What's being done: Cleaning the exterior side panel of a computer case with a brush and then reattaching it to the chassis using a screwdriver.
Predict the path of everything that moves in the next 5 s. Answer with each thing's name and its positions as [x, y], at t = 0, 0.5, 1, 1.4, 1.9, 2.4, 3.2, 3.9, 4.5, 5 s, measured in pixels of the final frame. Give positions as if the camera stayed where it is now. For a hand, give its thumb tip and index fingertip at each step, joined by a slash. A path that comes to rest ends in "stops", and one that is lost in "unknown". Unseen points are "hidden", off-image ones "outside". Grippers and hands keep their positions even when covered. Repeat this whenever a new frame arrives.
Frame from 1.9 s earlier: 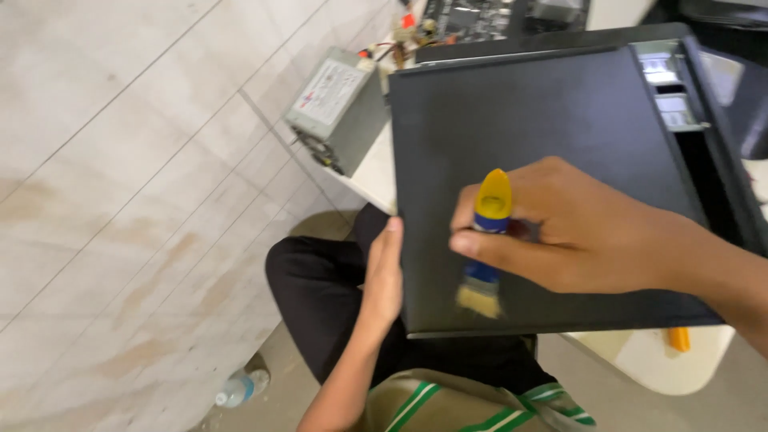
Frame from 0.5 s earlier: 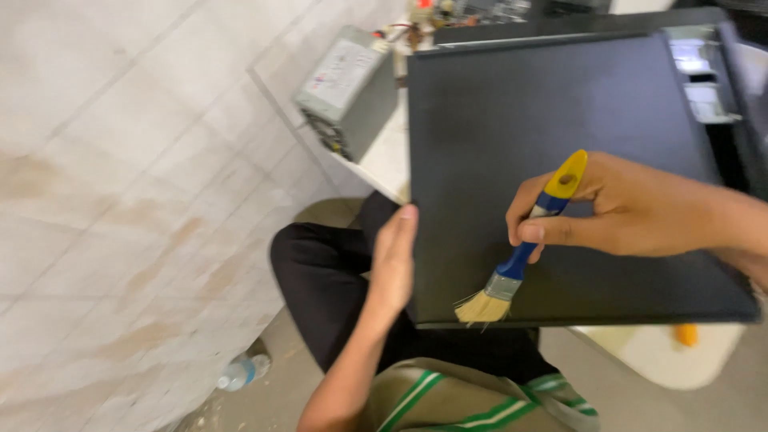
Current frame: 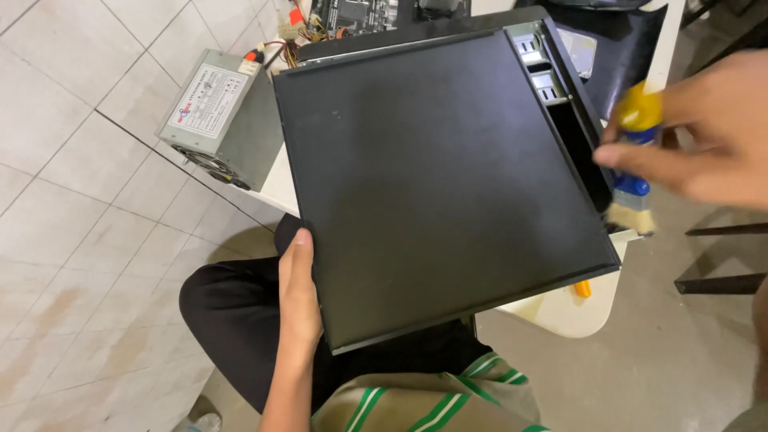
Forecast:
black computer case side panel: [434, 182] [441, 182] [436, 185] [437, 187] [431, 185] [432, 186] [449, 196] [442, 196] [446, 197] [439, 189]
paintbrush with blue and yellow handle: [635, 166] [449, 269] [344, 192] [342, 95] [453, 254] [469, 237] [417, 63] [564, 50] [537, 14] [617, 165]
left hand: [304, 232]/[339, 221] [306, 240]/[319, 230] [298, 239]/[340, 236] [316, 232]/[341, 215] [301, 232]/[345, 226] [304, 232]/[344, 227] [334, 250]/[346, 229] stops
right hand: [588, 164]/[625, 160] [414, 281]/[473, 267] [330, 180]/[329, 186] [350, 108]/[340, 91] [457, 261]/[440, 255] [478, 228]/[478, 235] [424, 81]/[409, 65] [532, 1]/[554, 56] outside/[538, 17] [567, 139]/[606, 188]

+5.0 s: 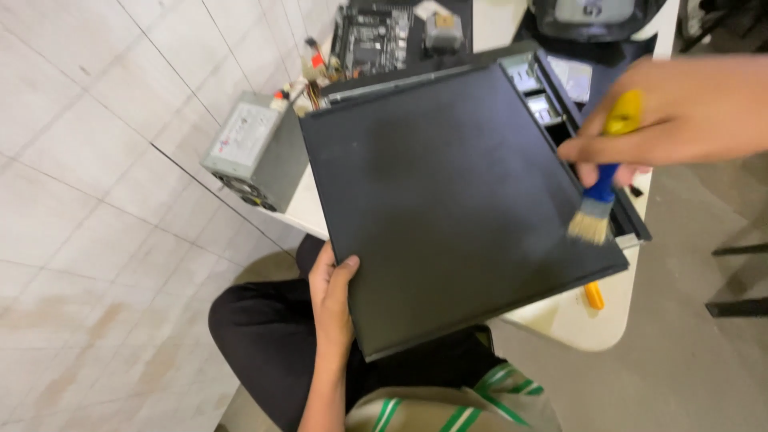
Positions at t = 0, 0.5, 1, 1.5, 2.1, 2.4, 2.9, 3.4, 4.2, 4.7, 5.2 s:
black computer case side panel: [446, 202] [448, 205] [453, 206] [454, 205] [453, 206] [448, 204] [460, 210] [456, 211] stops
paintbrush with blue and yellow handle: [606, 172] [560, 185] [499, 63] [361, 124] [357, 132] [343, 127] [394, 54] [339, 108] [479, 54] [498, 31] [472, 60]
right hand: [558, 150]/[599, 194] [530, 136]/[546, 176] [466, 75]/[521, 86] [327, 95]/[358, 132] [327, 97]/[353, 139] [332, 123]/[341, 142] [380, 26]/[399, 62] [336, 120]/[334, 122] [480, 56]/[501, 68] [482, 26]/[495, 43] [458, 58]/[477, 63]

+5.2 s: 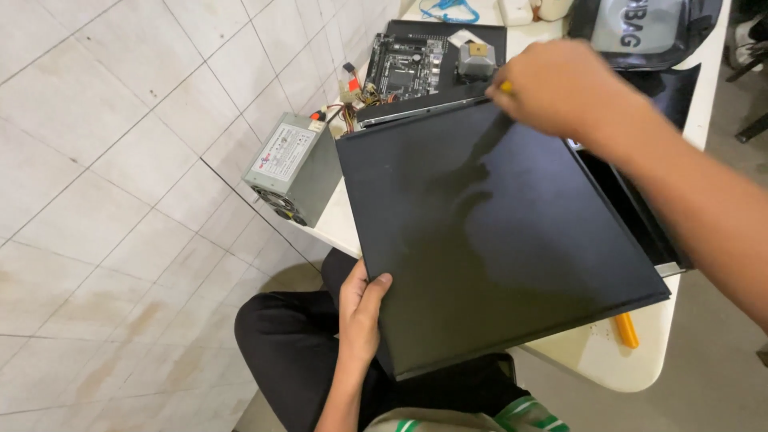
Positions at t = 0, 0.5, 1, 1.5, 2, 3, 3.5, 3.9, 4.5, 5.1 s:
paintbrush with blue and yellow handle: [505, 90] [396, 107] [504, 96] [534, 102] [459, 137] [683, 245] [412, 293] [424, 224] [387, 139] [510, 315]
left hand: [385, 274]/[399, 255] [384, 273]/[397, 252] [385, 275]/[399, 256] [384, 274]/[397, 254] [383, 274]/[398, 256] [383, 276]/[397, 253] [358, 275]/[358, 264] [353, 264]/[379, 253] [364, 266]/[388, 262] [361, 264]/[388, 257]
right hand: [491, 88]/[509, 93] [387, 107]/[390, 123] [492, 94]/[495, 103] [509, 98]/[519, 100] [455, 125]/[455, 144] [661, 220]/[659, 239] [390, 270]/[408, 299] [421, 225]/[421, 243] [387, 118]/[379, 145] [502, 302]/[511, 330]

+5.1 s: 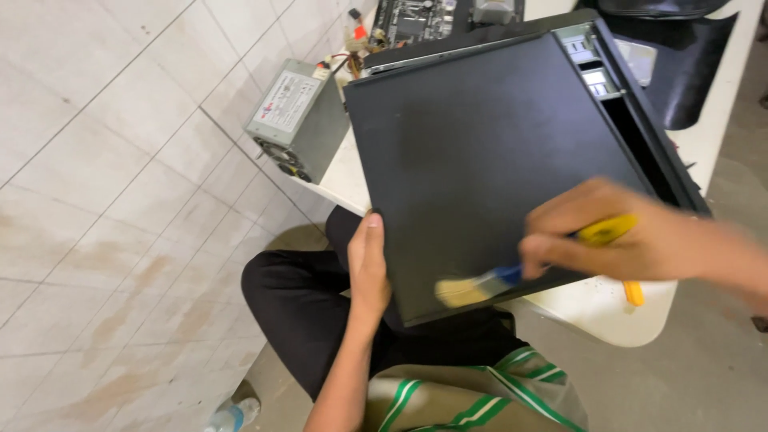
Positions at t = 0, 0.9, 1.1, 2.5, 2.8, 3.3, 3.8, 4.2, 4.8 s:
black computer case side panel: [494, 178] [487, 180] [493, 175] [568, 41] [492, 152] [470, 185] [464, 189] [464, 185] [456, 181]
paintbrush with blue and yellow handle: [534, 264] [482, 218] [655, 239] hidden [673, 53] [651, 139] [668, 87] [611, 39] [511, 284]
left hand: [374, 217]/[400, 210] [372, 229]/[370, 226] [374, 217]/[384, 243] [325, 165]/[334, 167] [346, 190]/[339, 231] [351, 211]/[366, 229] [351, 216]/[339, 256] [351, 216]/[350, 249] [348, 212]/[363, 193]
right hand: [527, 249]/[533, 280] [473, 202]/[473, 246] [517, 319]/[511, 247] outside [614, 61]/[607, 70] [599, 80]/[595, 111] [627, 15]/[609, 51] [604, 11]/[620, 13] [505, 249]/[505, 281]

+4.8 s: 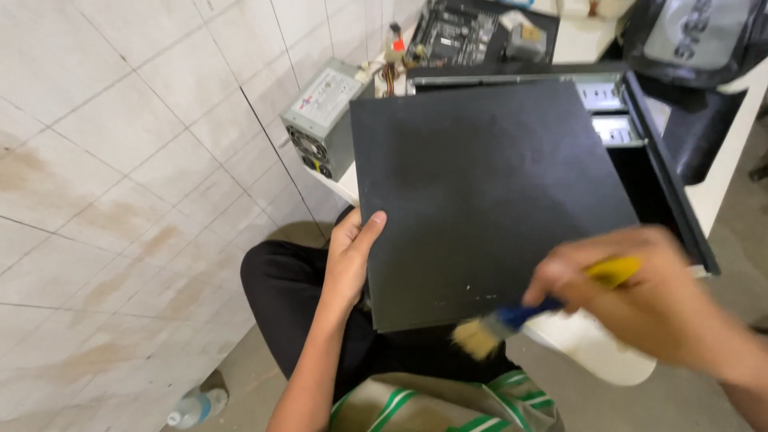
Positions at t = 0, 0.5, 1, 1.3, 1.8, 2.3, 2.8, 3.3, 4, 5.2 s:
paintbrush with blue and yellow handle: [542, 305] [446, 234] [486, 84] [547, 44] [448, 71] [569, 117] [572, 218] [695, 245] [644, 263] [502, 204]
left hand: [381, 213]/[395, 198] [357, 214]/[384, 205] [386, 227]/[396, 199] [389, 225]/[397, 197] [390, 228]/[401, 202] [387, 229]/[398, 204] [389, 232]/[397, 207] [389, 230]/[393, 206] [393, 229]/[398, 201] [392, 223]/[402, 215]
right hand: [543, 271]/[534, 302] [454, 207]/[445, 235] [490, 66]/[489, 79] [544, 43]/[577, 70] [446, 38]/[462, 72] [565, 79]/[582, 126] [609, 192]/[568, 208] [641, 220]/[678, 263] [595, 260]/[665, 287] [541, 158]/[512, 190]

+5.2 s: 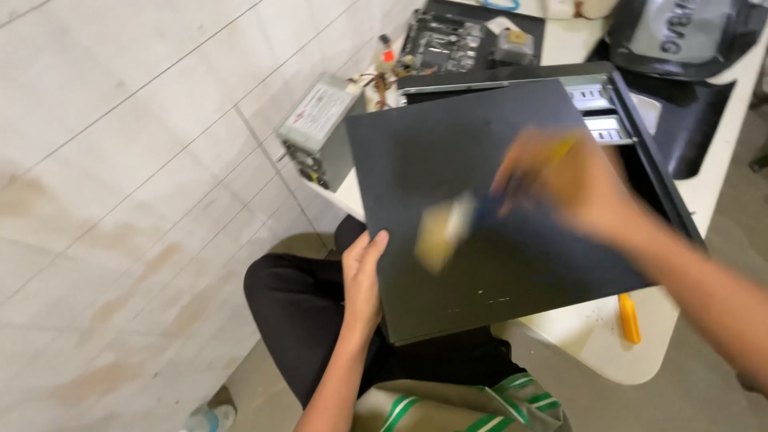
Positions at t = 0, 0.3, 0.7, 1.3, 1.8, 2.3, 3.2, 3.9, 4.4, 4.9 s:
black computer case side panel: [492, 206] [492, 208] [495, 214] [495, 204] [598, 158] [519, 219] [505, 227] [499, 226] [502, 228] [495, 222]
paintbrush with blue and yellow handle: [492, 204] [447, 222] [404, 163] [631, 109] outside [703, 168] [527, 102] [553, 53] [499, 128] [540, 217]
left hand: [386, 229]/[395, 221] [410, 263]/[405, 245] [415, 263]/[413, 232] [391, 213]/[399, 190] [330, 148]/[377, 131] [396, 217]/[400, 198] [413, 223]/[413, 206] [410, 218]/[413, 210] [408, 225]/[413, 210] [407, 232]/[403, 197]
right hand: [526, 157]/[501, 190] [451, 217]/[453, 222] [413, 153]/[405, 156] [591, 135]/[613, 127] outside [681, 225]/[730, 194] [521, 101]/[537, 107] [538, 41]/[566, 67] [496, 138]/[503, 140] [551, 203]/[531, 225]

